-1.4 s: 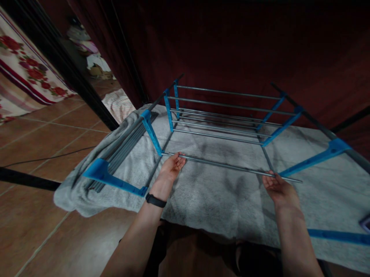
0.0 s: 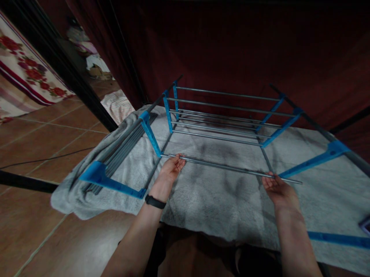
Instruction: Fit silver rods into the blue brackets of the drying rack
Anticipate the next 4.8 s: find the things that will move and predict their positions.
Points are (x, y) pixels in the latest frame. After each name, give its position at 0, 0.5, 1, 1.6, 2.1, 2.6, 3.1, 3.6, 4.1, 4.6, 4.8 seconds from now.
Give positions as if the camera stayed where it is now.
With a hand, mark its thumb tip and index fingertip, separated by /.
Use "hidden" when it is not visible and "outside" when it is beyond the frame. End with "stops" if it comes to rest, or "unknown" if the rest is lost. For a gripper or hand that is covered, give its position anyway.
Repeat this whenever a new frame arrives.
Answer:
silver metal rod: (226, 167) (225, 166) (225, 166) (225, 166) (225, 167) (224, 166) (221, 165) (217, 165) (216, 167) (208, 167) (210, 164)
left hand: (180, 157)/(180, 155) (180, 157)/(180, 154) (179, 157)/(179, 154) (180, 156)/(180, 155) (179, 157)/(180, 156) (179, 156)/(179, 155) (173, 156)/(174, 153) (169, 156)/(168, 152) (193, 161)/(191, 162) (208, 165)/(206, 166) (214, 167)/(214, 170)
right hand: (274, 179)/(275, 175) (272, 178)/(274, 174) (272, 177)/(273, 174) (272, 178)/(273, 174) (272, 178)/(273, 174) (272, 178)/(273, 175) (271, 175)/(274, 175) (283, 179)/(285, 177) (279, 181)/(279, 178) (264, 180)/(266, 175) (263, 180)/(264, 175)

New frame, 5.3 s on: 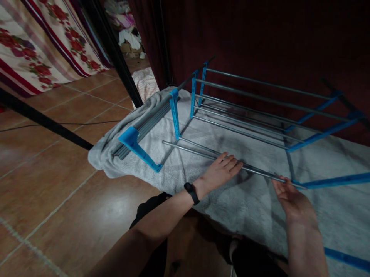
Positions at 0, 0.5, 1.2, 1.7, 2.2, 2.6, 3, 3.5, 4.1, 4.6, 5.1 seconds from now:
silver metal rod: (227, 162) (221, 165) (225, 167) (215, 160) (215, 160) (216, 160) (215, 159) (215, 158) (212, 159) (237, 162) (241, 163)
left hand: (233, 171)/(244, 170) (232, 173)/(240, 171) (233, 174)/(236, 168) (223, 165)/(228, 164) (225, 165)/(227, 162) (225, 164)/(227, 162) (222, 162)/(224, 161) (225, 162)/(225, 160) (224, 163)/(226, 162) (207, 152)/(209, 153) (188, 137)/(180, 123)
right hand: (285, 185)/(288, 180) (284, 183)/(286, 180) (286, 182)/(291, 180) (282, 176)/(287, 179) (283, 175)/(288, 177) (288, 172)/(293, 176) (290, 173)/(293, 175) (288, 173)/(292, 173) (292, 176)/(291, 174) (300, 192)/(305, 187) (301, 199)/(308, 192)

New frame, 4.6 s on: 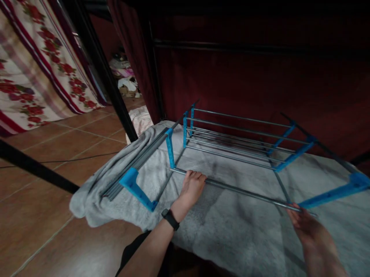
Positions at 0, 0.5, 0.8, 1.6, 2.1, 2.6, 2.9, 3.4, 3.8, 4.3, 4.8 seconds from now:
silver metal rod: (234, 189) (237, 189) (239, 192) (237, 189) (235, 185) (229, 184) (229, 183) (228, 182) (227, 183) (221, 183) (215, 176)
left hand: (203, 182)/(206, 183) (184, 169)/(176, 156) (182, 167)/(173, 160) (193, 166)/(189, 165) (207, 170)/(203, 170) (210, 175)/(206, 176) (216, 179)/(214, 176) (219, 180)/(217, 176) (225, 184)/(222, 180) (237, 188)/(231, 185) (232, 181)/(226, 176)
right hand: (300, 215)/(303, 208) (304, 223)/(307, 213) (312, 226)/(318, 218) (301, 217)/(304, 214) (300, 212)/(303, 212) (286, 205)/(293, 206) (281, 200)/(288, 203) (280, 199)/(286, 201) (276, 199)/(281, 200) (266, 198)/(268, 199) (290, 209)/(295, 209)

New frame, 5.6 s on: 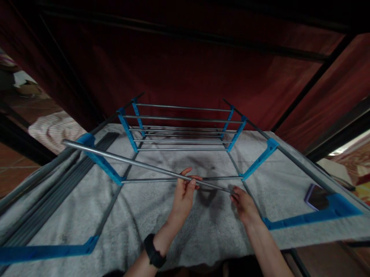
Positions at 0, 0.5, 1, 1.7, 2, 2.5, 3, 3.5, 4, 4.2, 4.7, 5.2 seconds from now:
silver metal rod: (162, 171) (157, 137) (178, 147) (185, 174) (181, 177) (182, 184) (182, 184) (181, 182) (183, 179) (196, 179) (206, 175) (203, 176)
left hand: (195, 179)/(191, 171) (178, 172)/(175, 159) (179, 170)/(180, 170) (177, 181)/(176, 182) (175, 183)/(174, 185) (174, 189)/(173, 188) (174, 190)/(173, 189) (170, 185)/(171, 183) (170, 183)/(173, 181) (167, 181)/(171, 180) (147, 173)/(138, 162) (145, 170)/(141, 167)
right hand: (233, 189)/(235, 188) (201, 202)/(200, 200) (209, 185)/(208, 184) (220, 173)/(219, 171) (225, 171)/(223, 168) (227, 169)/(226, 168) (229, 170)/(231, 172) (233, 172)/(238, 175) (236, 175)/(239, 176) (244, 178)/(245, 178) (250, 185)/(250, 179) (248, 183)/(248, 178)

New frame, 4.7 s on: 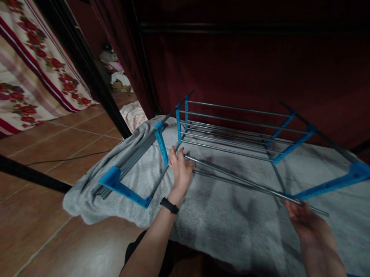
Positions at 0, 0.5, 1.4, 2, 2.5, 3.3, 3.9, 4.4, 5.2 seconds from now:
silver metal rod: (246, 180) (242, 179) (242, 179) (241, 180) (242, 179) (239, 178) (239, 179) (231, 176) (225, 176)
left hand: (190, 161)/(185, 150) (190, 159)/(186, 155) (191, 156)/(188, 157) (191, 156)/(188, 157) (191, 159)/(187, 157) (191, 157)/(188, 155) (190, 157)/(186, 156) (185, 158)/(182, 158) (177, 165)/(177, 159)
right hand: (300, 209)/(303, 202) (298, 206)/(299, 200) (297, 203)/(299, 201) (294, 204)/(297, 202) unknown

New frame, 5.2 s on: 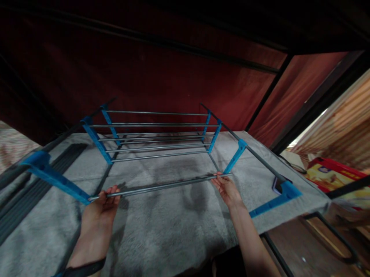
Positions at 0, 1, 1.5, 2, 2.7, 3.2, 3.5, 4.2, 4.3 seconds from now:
silver metal rod: (169, 185) (183, 184) (183, 183) (182, 183) (177, 184) (169, 185) (168, 185) (173, 189) (172, 190)
left hand: (109, 198)/(104, 192) (120, 189)/(117, 189) (131, 186)/(129, 187) (143, 184)/(141, 186) (154, 187)/(150, 186) (155, 188)/(152, 186) (156, 189)/(154, 187) (175, 194)/(174, 195) (173, 194)/(174, 190)
right hand: (216, 176)/(219, 174) (223, 180)/(225, 176) (222, 182)/(222, 177) (221, 180)/(222, 178) (216, 182)/(217, 178) (212, 179)/(214, 177) (210, 178)/(212, 176) (212, 174)/(214, 178) (212, 174)/(214, 178)

